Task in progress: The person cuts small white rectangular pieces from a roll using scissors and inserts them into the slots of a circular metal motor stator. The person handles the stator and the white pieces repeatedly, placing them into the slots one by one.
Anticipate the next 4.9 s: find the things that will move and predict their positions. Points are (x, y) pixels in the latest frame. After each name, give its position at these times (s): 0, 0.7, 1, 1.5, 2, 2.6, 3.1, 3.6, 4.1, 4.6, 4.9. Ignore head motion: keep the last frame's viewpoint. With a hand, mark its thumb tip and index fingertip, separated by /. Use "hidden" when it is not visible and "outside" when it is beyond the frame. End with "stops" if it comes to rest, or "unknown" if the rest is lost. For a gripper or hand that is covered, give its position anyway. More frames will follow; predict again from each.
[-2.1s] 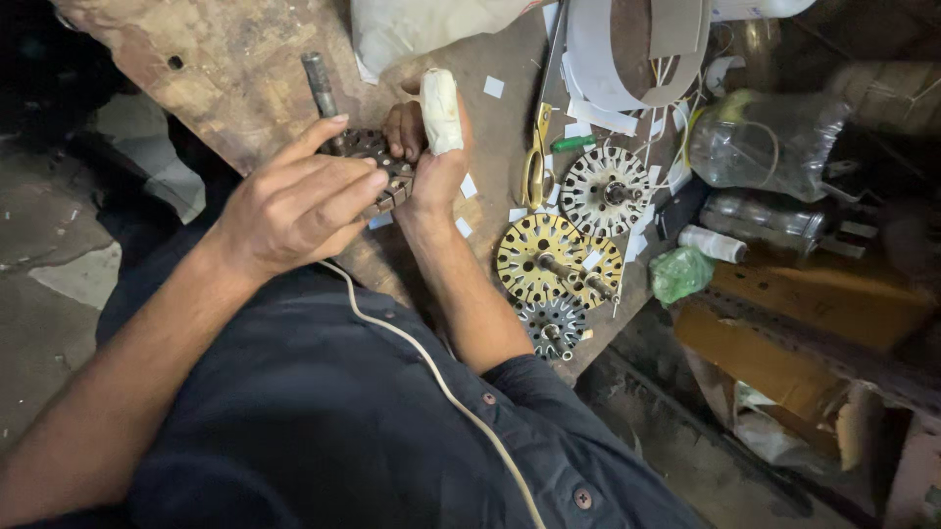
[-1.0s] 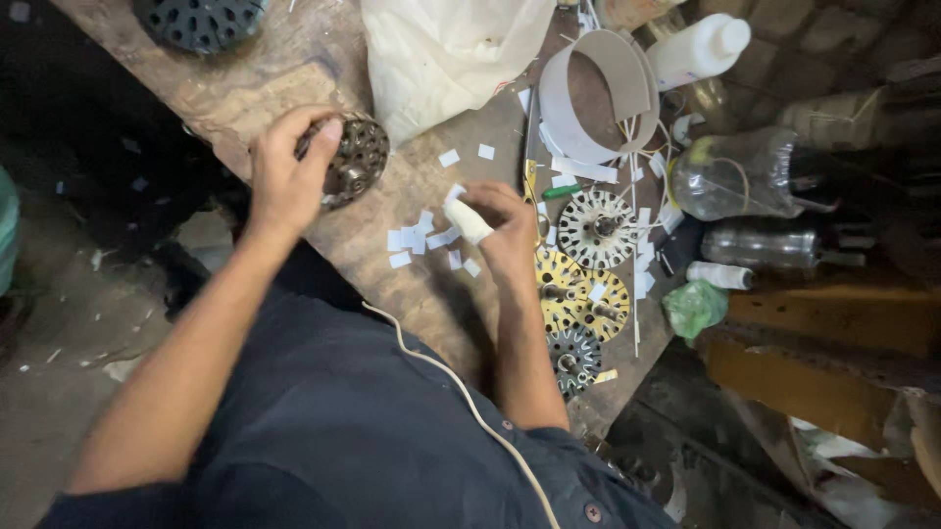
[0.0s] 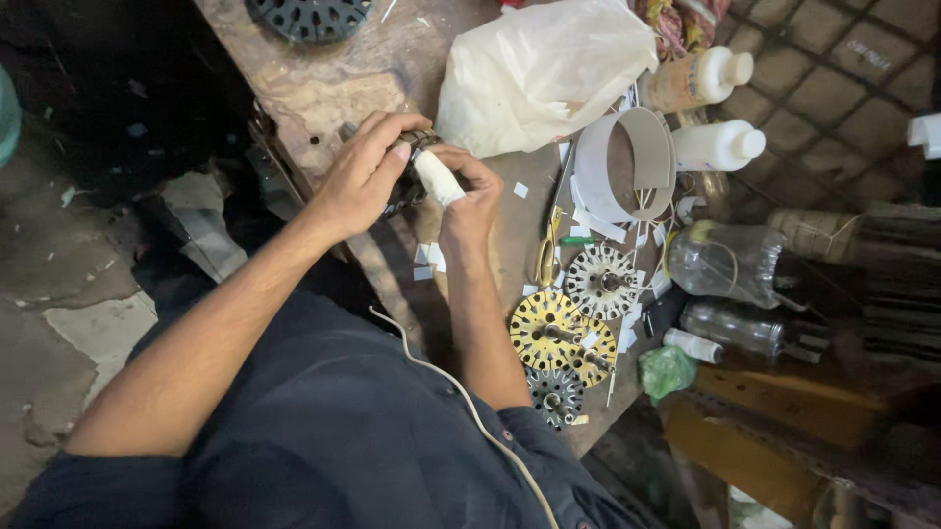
small white paper piece: hidden hidden hidden hidden hidden hidden (462, 181) (436, 161) (422, 147) (418, 157) hidden
left hand: (402, 148)/(421, 123) (403, 146)/(417, 113) (403, 144)/(413, 108) (405, 152)/(394, 102) (409, 163)/(395, 119) (422, 167)/(416, 128) (413, 147)/(411, 117) (403, 162)/(430, 158) (406, 156)/(407, 104) (405, 156)/(401, 102) (403, 157)/(398, 104)
right hand: (427, 172)/(430, 162) (421, 158)/(426, 150) (404, 194)/(448, 152) (421, 209)/(466, 157) (482, 241)/(493, 223) (475, 242)/(482, 233) (452, 208)/(464, 189) (434, 183)/(442, 173) (425, 167)/(428, 158) (403, 197)/(422, 165) (395, 210)/(439, 164)

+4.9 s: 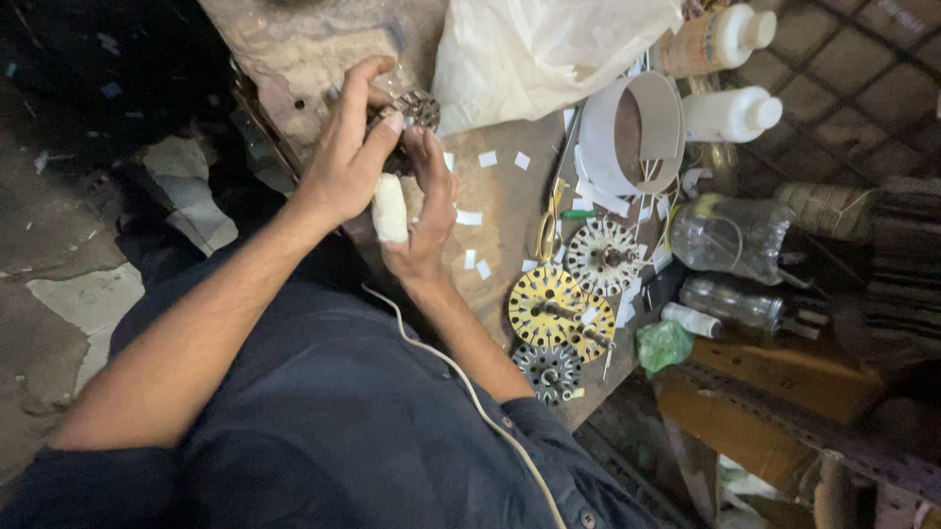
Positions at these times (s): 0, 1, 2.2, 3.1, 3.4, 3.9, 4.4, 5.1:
dark metal motor stator with shaft: (406, 126) (407, 138) (404, 149) (401, 136) (408, 137) (409, 136) (408, 149) (404, 147)
small white paper piece: hidden (380, 211) (430, 136) (408, 126) hidden hidden hidden hidden
small white paper piece: (487, 159) (487, 159) (487, 159) (487, 159) (487, 159) (487, 159) (487, 159) (366, 208)
left hand: (392, 123)/(385, 63) (409, 133)/(377, 74) (400, 136)/(427, 126) (403, 112)/(402, 81) (403, 114)/(402, 83) (404, 115)/(401, 84) (410, 136)/(402, 87) (409, 133)/(402, 76)
right hand: (383, 182)/(430, 131) (358, 259)/(368, 224) (423, 166)/(436, 148) (407, 153)/(415, 140) (391, 172)/(412, 139) (382, 198)/(451, 141) (510, 180)/(520, 157) (363, 253)/(381, 221)

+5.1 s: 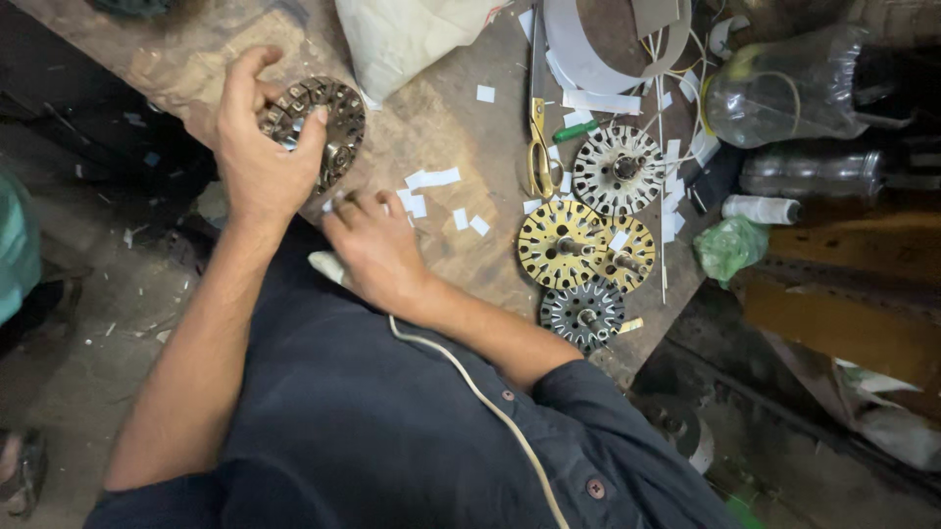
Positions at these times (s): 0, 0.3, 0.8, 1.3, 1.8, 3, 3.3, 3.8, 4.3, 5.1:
dark metal motor stator with shaft: (316, 134) (318, 142) (316, 137) (307, 130) (296, 109) (293, 103) (286, 103) stops
small white paper piece: (328, 206) (337, 177) (354, 120) (340, 108) (332, 88) (325, 115) (339, 104) (334, 97) (332, 105) hidden
left hand: (318, 117)/(277, 58) (318, 117)/(302, 81) (288, 106)/(301, 84) (284, 111)/(291, 75) (287, 109)/(278, 54) (296, 114)/(265, 44) (286, 109)/(267, 48) (283, 112)/(282, 62) (272, 107)/(272, 64) (266, 102)/(261, 54)
right hand: (326, 254)/(331, 217) (343, 242)/(332, 217) (356, 154)/(361, 123) (343, 132)/(342, 117) (329, 114)/(329, 110) (315, 173)/(327, 103) (329, 146)/(328, 114) (324, 141)/(326, 104) (329, 124)/(332, 111) (316, 112)/(315, 99)

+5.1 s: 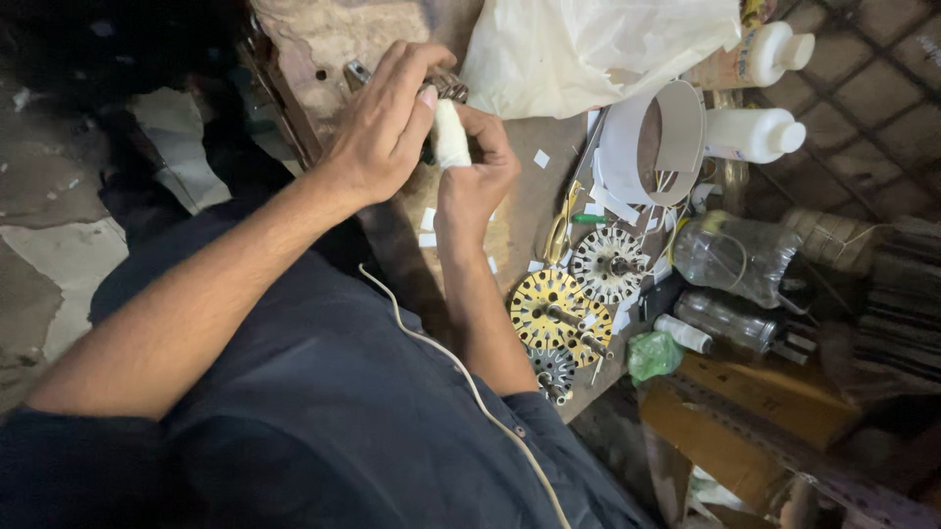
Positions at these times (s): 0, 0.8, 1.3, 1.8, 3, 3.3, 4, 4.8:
dark metal motor stator with shaft: (438, 100) (459, 142) (493, 141) (498, 149) (518, 162) (538, 161) (538, 147) (538, 147)
left hand: (423, 94)/(441, 55) (433, 125)/(424, 54) (428, 118)/(421, 64) (438, 119)/(425, 65) (446, 131)/(467, 103) (461, 155)/(478, 103) (463, 213)/(477, 195) (504, 241)/(522, 235)
right hand: (441, 117)/(444, 105) (467, 172)/(512, 126) (512, 206)/(519, 186) (496, 234)/(503, 211) (493, 178)/(516, 123) (517, 199)/(525, 136) (559, 214)/(569, 194) (506, 265)/(515, 238)

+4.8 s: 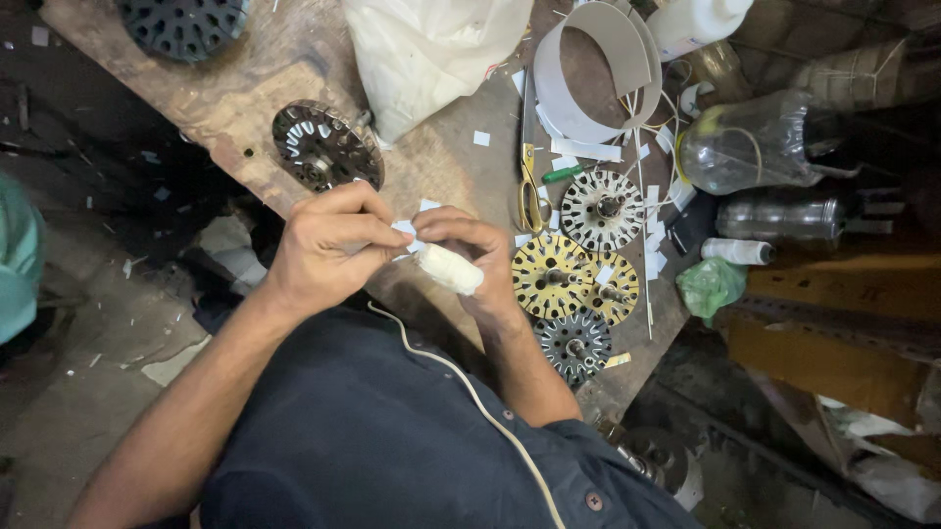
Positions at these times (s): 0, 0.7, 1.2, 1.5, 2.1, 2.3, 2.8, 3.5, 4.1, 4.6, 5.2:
dark metal motor stator with shaft: (328, 150) (328, 150) (328, 150) (328, 150) (294, 186) (281, 180) (250, 177) (292, 192) (311, 193) (315, 188) (284, 214)
small white paper piece: (407, 235) (400, 236) (395, 232) (420, 203) (343, 177) (333, 167) (332, 166) hidden hidden hidden hidden
small white paper piece: hidden hidden hidden hidden hidden hidden hidden hidden hidden (394, 179) (352, 169)
left hand: (399, 247)/(406, 235) (388, 255)/(394, 240) (386, 240)/(388, 235) (352, 175)/(350, 120) (297, 175)/(303, 150) (291, 175)/(300, 151) (289, 171)/(292, 143) (327, 185)/(291, 153) (334, 177)/(308, 143) (313, 163)/(304, 139) (336, 171)/(331, 167)
right hand: (426, 267)/(424, 239) (403, 276)/(411, 250) (395, 262)/(404, 240) (426, 224)/(429, 208) (358, 188)/(359, 176) (349, 175)/(349, 163) (340, 195)/(354, 170) (441, 183)/(445, 153) (401, 250)/(405, 235) (403, 201)/(406, 175) (361, 189)/(366, 163)

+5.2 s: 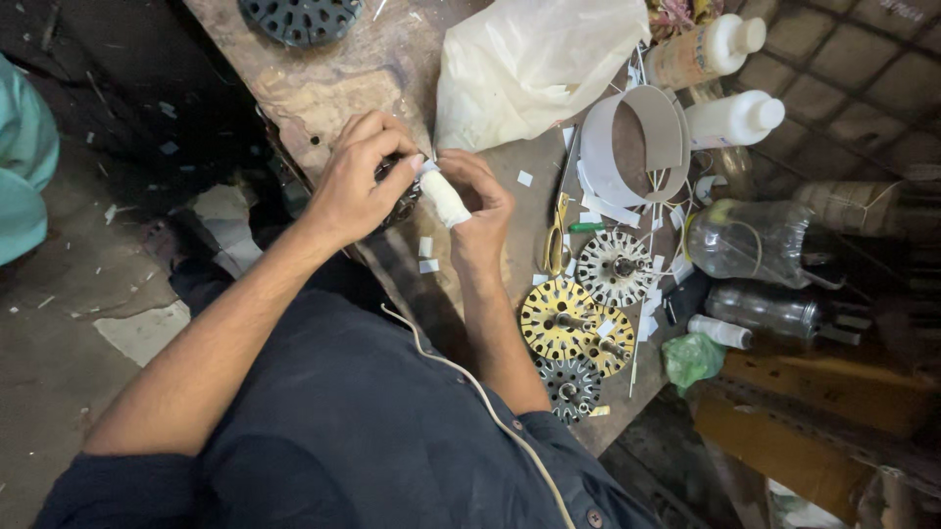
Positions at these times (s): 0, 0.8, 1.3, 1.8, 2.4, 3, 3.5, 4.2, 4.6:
dark metal motor stator with shaft: (394, 188) (382, 188) (384, 189) (376, 197) (366, 182) (367, 180) (382, 183) (394, 179) (396, 179)
small white paper piece: (428, 166) (424, 162) (421, 159) (412, 168) (408, 171) (404, 175) hidden hidden hidden
left hand: (417, 164)/(411, 159) (410, 167)/(413, 154) (412, 157)/(406, 157) (381, 150)/(371, 120) (364, 162)/(375, 149) (363, 158)/(374, 146) (377, 172)/(375, 147) (396, 184)/(360, 144) (399, 180)/(364, 143)
right hand: (427, 186)/(439, 163) (419, 192)/(433, 169) (424, 185)/(428, 168) (423, 188)/(426, 172) (391, 195)/(399, 185) (363, 252)/(415, 189) (401, 241)/(448, 183) (465, 237)/(469, 219) (464, 240)/(466, 229)

